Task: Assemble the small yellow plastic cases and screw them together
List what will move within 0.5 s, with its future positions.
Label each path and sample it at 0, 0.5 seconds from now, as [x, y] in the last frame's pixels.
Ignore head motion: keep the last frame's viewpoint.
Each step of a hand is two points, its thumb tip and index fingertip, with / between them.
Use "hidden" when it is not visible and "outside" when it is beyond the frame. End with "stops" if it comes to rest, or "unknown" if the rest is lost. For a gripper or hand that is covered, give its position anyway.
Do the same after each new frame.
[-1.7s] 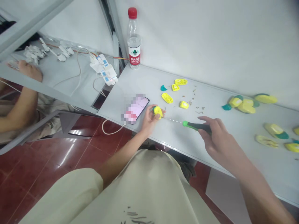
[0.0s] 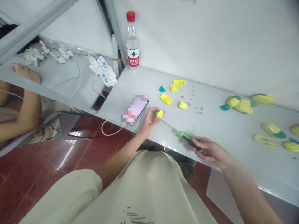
green and black screwdriver: [187, 138] [205, 135]
right hand: [191, 140]/[187, 142] [210, 141]/[202, 140]

